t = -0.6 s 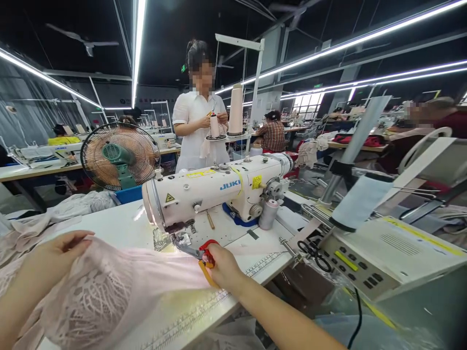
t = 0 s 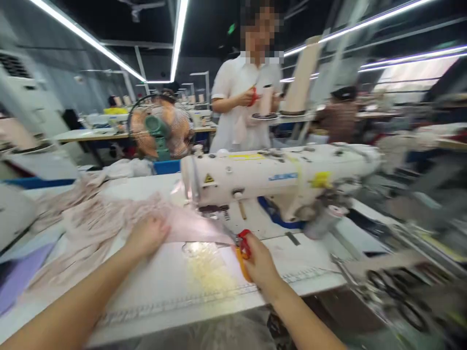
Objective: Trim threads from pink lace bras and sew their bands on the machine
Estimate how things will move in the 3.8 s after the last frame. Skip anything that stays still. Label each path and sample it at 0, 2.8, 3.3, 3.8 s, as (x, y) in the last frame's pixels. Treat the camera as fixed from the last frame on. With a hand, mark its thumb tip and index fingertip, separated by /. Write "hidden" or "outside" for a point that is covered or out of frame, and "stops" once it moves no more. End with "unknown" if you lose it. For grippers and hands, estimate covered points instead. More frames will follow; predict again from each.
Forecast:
red and yellow scissors: (240, 246) hidden (195, 283) (189, 279)
pink lace bra half: (175, 224) (161, 218) stops
pink lace bra half: (80, 238) hidden hidden (122, 304)

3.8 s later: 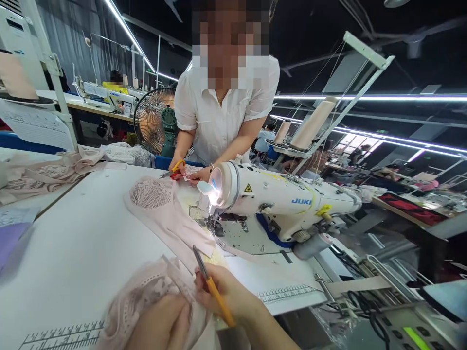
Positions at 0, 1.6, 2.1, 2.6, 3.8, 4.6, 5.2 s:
red and yellow scissors: (209, 282) outside outside outside outside outside outside
pink lace bra half: (150, 301) outside outside outside outside outside outside
left hand: (184, 307)/(185, 330) outside outside outside outside outside outside
right hand: (200, 302)/(203, 292) outside outside outside outside outside outside

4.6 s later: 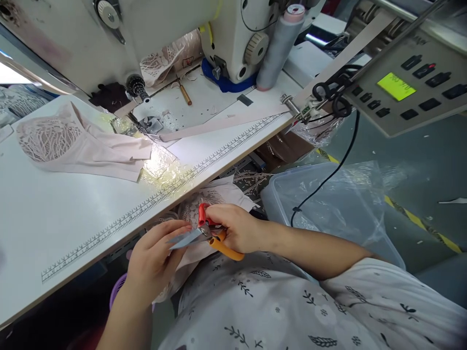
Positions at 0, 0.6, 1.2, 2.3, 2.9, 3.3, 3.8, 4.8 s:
red and yellow scissors: (207, 231) (220, 231) (231, 210) (243, 223) (244, 216) (249, 214) (248, 214) (240, 216)
pink lace bra half: (182, 261) (188, 255) (190, 259) (188, 258) (189, 251) (191, 252) (191, 250) (196, 248)
right hand: (206, 238)/(214, 233) (223, 233)/(223, 231) (230, 239)/(230, 229) (224, 236)/(232, 223) (223, 233)/(232, 223) (227, 224)/(237, 220) (226, 229)/(236, 221) (235, 220)/(235, 217)

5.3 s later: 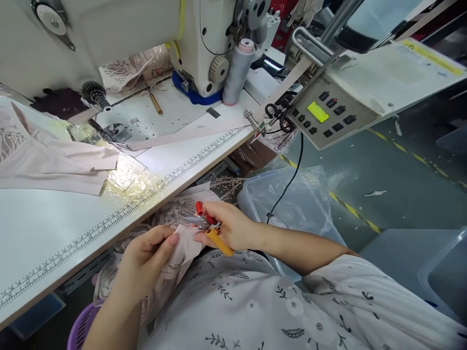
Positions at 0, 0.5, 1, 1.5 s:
red and yellow scissors: (209, 227) (208, 219) (222, 229) (222, 226)
right hand: (192, 242)/(202, 227) (198, 249)/(210, 228) (228, 262)/(238, 235) (221, 251)/(240, 231)

